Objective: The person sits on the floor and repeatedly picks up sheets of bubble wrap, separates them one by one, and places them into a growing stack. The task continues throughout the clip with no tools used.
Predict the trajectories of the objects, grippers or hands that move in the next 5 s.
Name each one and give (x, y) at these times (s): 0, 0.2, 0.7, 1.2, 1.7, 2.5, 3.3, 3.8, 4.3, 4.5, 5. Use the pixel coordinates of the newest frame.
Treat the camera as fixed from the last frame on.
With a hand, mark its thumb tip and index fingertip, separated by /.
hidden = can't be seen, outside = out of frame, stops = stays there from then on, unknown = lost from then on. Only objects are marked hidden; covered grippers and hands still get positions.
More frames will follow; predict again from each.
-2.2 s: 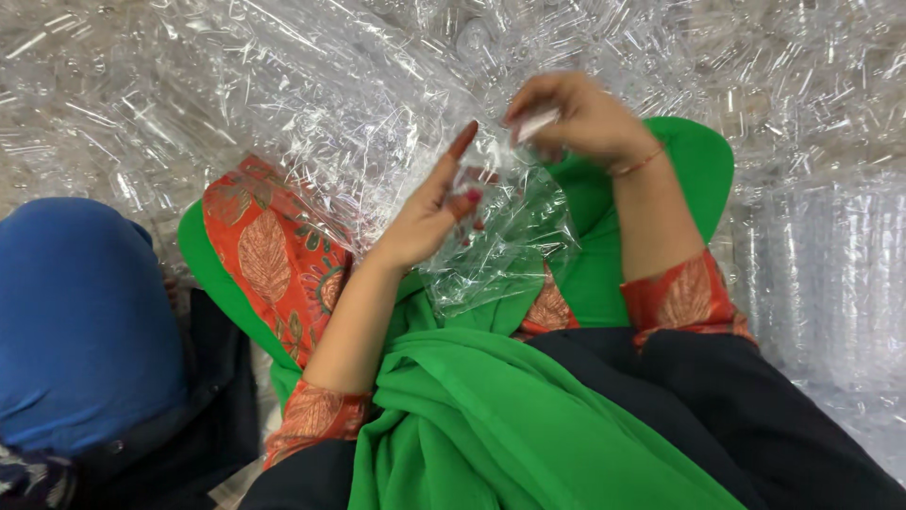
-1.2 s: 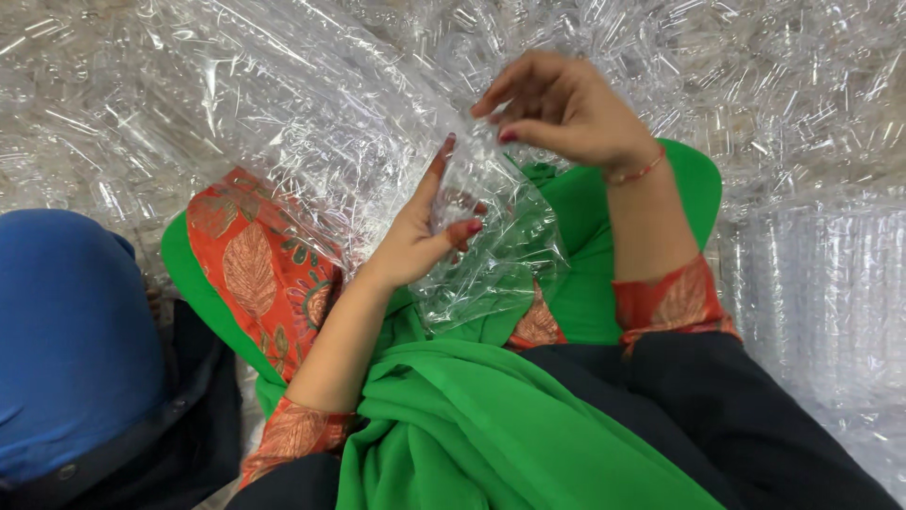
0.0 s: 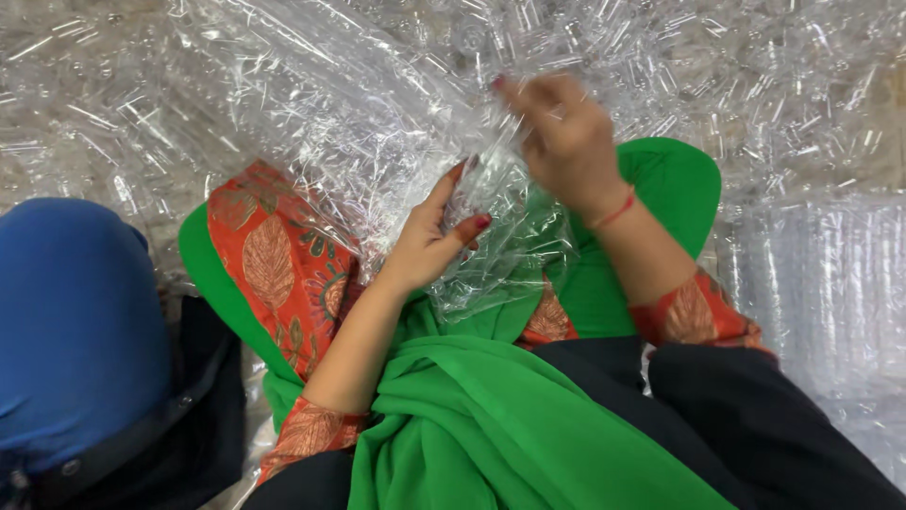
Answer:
tall stack of clear plastic cups: (478, 184) (472, 194) (459, 188) (491, 211) (500, 212) (468, 200) (485, 184) (508, 201) (520, 97) (621, 58) (502, 175)
left hand: (483, 222)/(467, 162) (489, 230)/(478, 177) (473, 225)/(461, 173) (489, 259)/(475, 196) (488, 270)/(483, 209) (480, 246)/(467, 192) (487, 250)/(471, 193) (493, 266)/(475, 201) (500, 237)/(448, 161) (440, 233)/(401, 172) (373, 210)/(376, 186)
right hand: (530, 119)/(503, 86) (542, 149)/(527, 116) (534, 130)/(529, 87) (591, 164)/(534, 123) (578, 200)/(511, 147) (564, 58)/(562, 35) (517, 84)/(517, 53) (557, 162)/(570, 146) (496, 245)/(493, 189) (568, 197)/(579, 152) (594, 217)/(597, 177)

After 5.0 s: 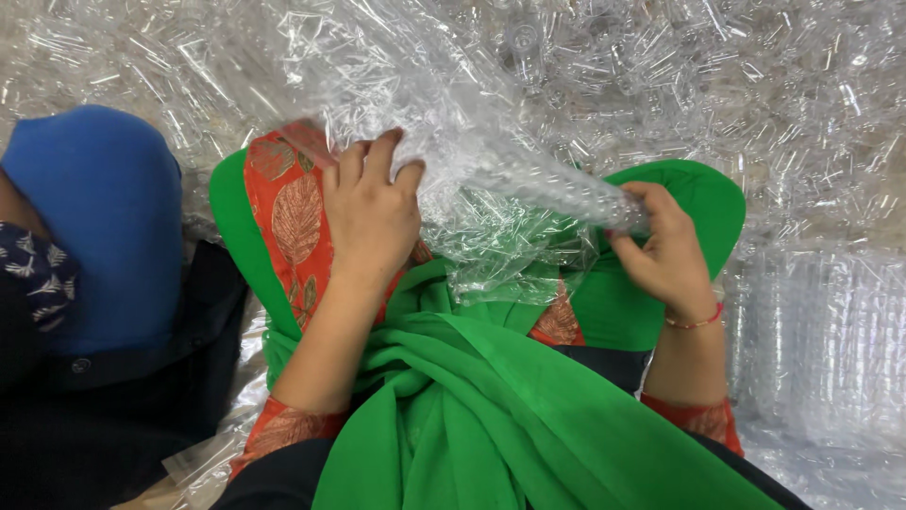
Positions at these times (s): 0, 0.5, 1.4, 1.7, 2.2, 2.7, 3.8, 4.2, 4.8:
long clear plastic bag: (418, 106) (397, 98) (390, 92) (414, 108) stops
tall stack of clear plastic cups: (531, 177) (448, 96) hidden hidden hidden hidden hidden hidden hidden
short stack of clear plastic cups: hidden hidden hidden hidden hidden (577, 97) (480, 130) (519, 160) (500, 150)
small clear plastic cup: hidden hidden hidden hidden hidden hidden (604, 101) (581, 117) hidden
left hand: (404, 187)/(413, 163) (457, 175)/(487, 109) (453, 204)/(487, 156) (446, 226)/(473, 188) (475, 225)/(474, 190) (527, 195)/(529, 126) (488, 129)/(479, 100) (528, 185)/(511, 140) (507, 171)/(505, 123)
right hand: (614, 231)/(623, 192) (508, 192)/(517, 149) (419, 130)/(420, 76) (594, 107)/(578, 75) (620, 59)/(650, 40) (581, 104)/(563, 81) (624, 73)/(617, 72) (579, 128)/(569, 92) (548, 77)/(570, 52)

